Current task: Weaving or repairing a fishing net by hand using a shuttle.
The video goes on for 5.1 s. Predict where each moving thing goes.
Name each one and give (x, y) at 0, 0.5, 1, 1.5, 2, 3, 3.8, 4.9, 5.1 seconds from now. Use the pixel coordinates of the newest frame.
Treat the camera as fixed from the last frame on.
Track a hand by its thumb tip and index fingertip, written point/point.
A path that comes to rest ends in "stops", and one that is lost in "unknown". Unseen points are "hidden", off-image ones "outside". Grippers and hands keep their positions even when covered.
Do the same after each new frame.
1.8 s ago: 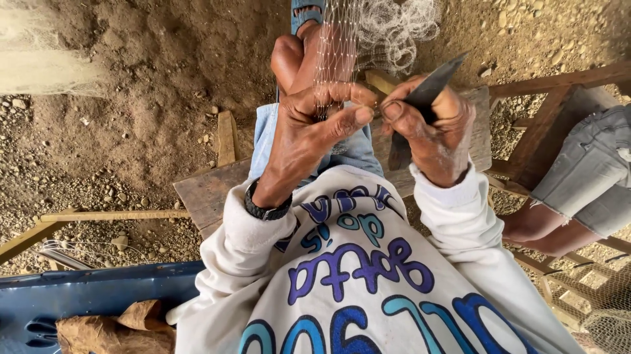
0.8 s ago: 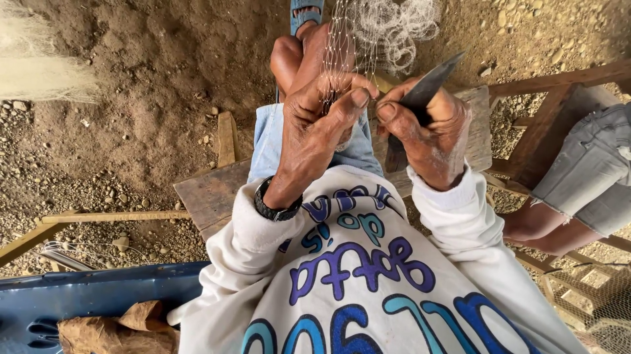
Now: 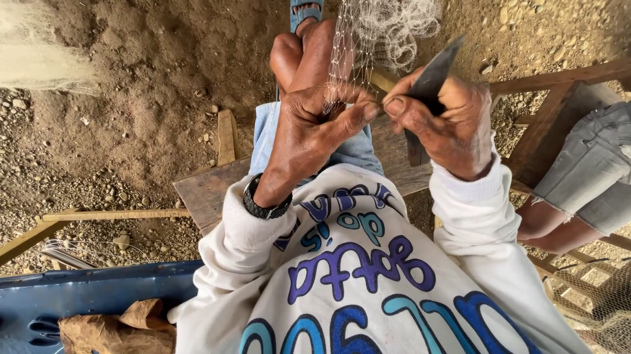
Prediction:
dark pointed knife: (425, 90) (410, 81) (401, 89) (396, 96) (391, 97) (388, 101) (410, 96) (414, 85) (406, 92)
white nylon fishing net: (346, 59) (337, 51) (343, 51) (343, 55) (343, 56) (341, 58) (325, 52) (330, 55) (331, 54)
left hand: (372, 105)/(375, 102) (366, 99)/(373, 94) (371, 106)/(374, 92) (370, 108)/(374, 92) (359, 108)/(361, 92) (361, 97)/(358, 86) (354, 88)/(355, 85) (363, 104)/(363, 100) (362, 106)/(362, 101)
right hand: (392, 101)/(389, 98) (409, 89)/(402, 86) (383, 112)/(400, 104) (393, 102)/(383, 117) (377, 95)/(375, 126) (376, 100)/(370, 129) (373, 112)/(380, 90) (382, 113)/(388, 103) (383, 126)/(389, 107)

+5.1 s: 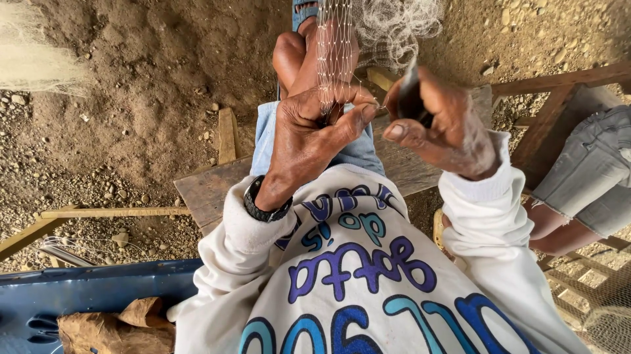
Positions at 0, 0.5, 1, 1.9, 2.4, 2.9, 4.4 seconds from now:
dark pointed knife: (410, 95) (394, 96) (390, 105) (390, 104) (390, 106) (390, 105) (417, 97)
right hand: (387, 129)/(392, 110) (388, 111)/(380, 112) (376, 108)/(370, 126) (376, 102)/(373, 132) (392, 116)/(366, 98) (393, 118)/(369, 71) (387, 107)/(384, 97)

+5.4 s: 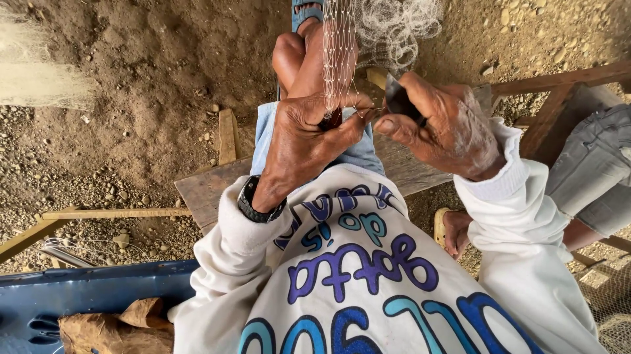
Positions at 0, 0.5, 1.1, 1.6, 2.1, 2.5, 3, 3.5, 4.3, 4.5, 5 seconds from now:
dark pointed knife: (397, 98) (388, 100) (390, 105) (389, 105) (387, 109) (388, 109) (388, 115) (429, 112) (414, 93) (413, 94) (400, 100)
white nylon fishing net: (339, 59) (337, 62) (338, 61) (335, 62) (336, 62) (336, 63) (341, 64) (317, 53) (336, 60) stops
left hand: (365, 119)/(373, 102) (369, 118)/(372, 113) (371, 111)/(378, 116) (370, 116)/(370, 125) (369, 116)/(367, 124) (370, 119)/(368, 122) (370, 119)/(372, 114) (345, 97)/(347, 86) (360, 107)/(365, 106) (369, 117)/(368, 111) (364, 115)/(364, 116)
right hand: (379, 129)/(398, 108) (387, 111)/(386, 120) (381, 116)/(377, 122) (398, 113)/(380, 123) (391, 118)/(376, 126) (382, 113)/(365, 117) (381, 116)/(380, 145) (441, 107)/(420, 104) (384, 97)/(384, 95) (384, 98)/(384, 99) (384, 129)/(386, 111)

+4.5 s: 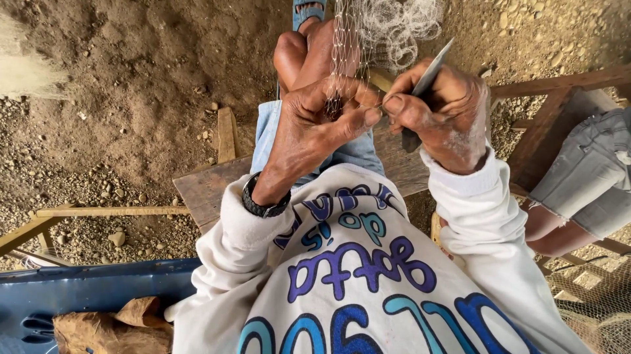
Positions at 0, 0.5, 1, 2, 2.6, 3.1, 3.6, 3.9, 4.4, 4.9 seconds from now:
dark pointed knife: (419, 92) (405, 98) (394, 102) (398, 111) (397, 113) (395, 114) (397, 113) (399, 114) (454, 139) (382, 221)
white nylon fishing net: (347, 57) (346, 58) (355, 60) (356, 62) (355, 62) (354, 63) (357, 65) (360, 65) (320, 43) (312, 37)
left hand: (376, 114)/(374, 108) (370, 113)/(370, 113) (379, 115)/(377, 115) (385, 120)/(378, 121) (390, 117)/(381, 118) (383, 120)/(372, 123) (389, 118)/(374, 123) (390, 125)/(379, 124) (339, 79)/(341, 81) (332, 70)/(335, 78)
right hand: (390, 95)/(390, 97) (389, 127)/(390, 109) (392, 119)/(397, 125) (389, 115)/(384, 128) (394, 114)/(387, 134) (397, 115)/(389, 139) (398, 115)/(391, 146) (388, 117)/(387, 147) (490, 100)/(457, 112) (379, 233)/(363, 223)

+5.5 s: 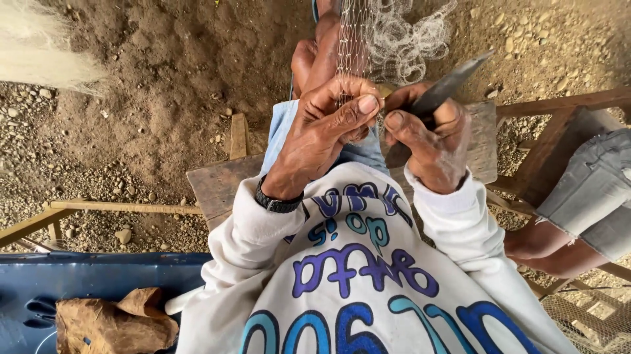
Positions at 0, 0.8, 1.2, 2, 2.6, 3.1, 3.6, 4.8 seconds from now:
dark pointed knife: (428, 102) (442, 115) (420, 98) (390, 94) (367, 82) (367, 89) (362, 89) (361, 90)
white nylon fishing net: (353, 57) (359, 77) (342, 66) (324, 52) (319, 44) (314, 50) stops
left hand: (369, 101)/(376, 106) (402, 137)/(394, 126) (383, 125)/(375, 124) (352, 106)/(350, 107) (347, 92)/(342, 98) (341, 101)/(337, 105) (336, 103)/(331, 110) (340, 99)/(339, 107)
right hand: (390, 114)/(389, 105) (400, 108)/(393, 125) (382, 115)/(386, 111) (376, 125)/(398, 72) (368, 95)/(359, 86) (370, 101)/(363, 101) (364, 100)/(357, 117) (360, 98)/(352, 114)

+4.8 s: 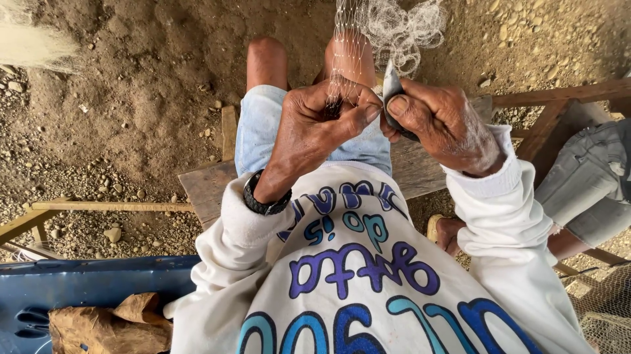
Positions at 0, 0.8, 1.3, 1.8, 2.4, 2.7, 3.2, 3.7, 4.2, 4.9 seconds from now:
dark pointed knife: (391, 95) (391, 93) (391, 91) (381, 96) (385, 98) (387, 99) (424, 92) (392, 100) (389, 97) (390, 103)
white nylon fishing net: (348, 57) (345, 56) (333, 49) (331, 50) (336, 54) (340, 54) (339, 55) (343, 57) (344, 60) (346, 62)
left hand: (374, 108)/(373, 117) (374, 105)/(373, 114) (364, 95)/(362, 96) (360, 93)/(366, 93) (365, 98)/(374, 97) (369, 103)/(376, 103) (372, 105)/(372, 112) (362, 110)/(363, 126) (367, 109)/(358, 123) (372, 109)/(377, 121)
right hand: (393, 106)/(377, 118) (393, 105)/(374, 106) (394, 100)/(378, 114) (378, 95)/(364, 102) (384, 97)/(368, 110) (383, 97)/(373, 119) (415, 115)/(404, 111) (388, 129)/(396, 75) (394, 112)/(385, 90) (401, 120)/(389, 91)

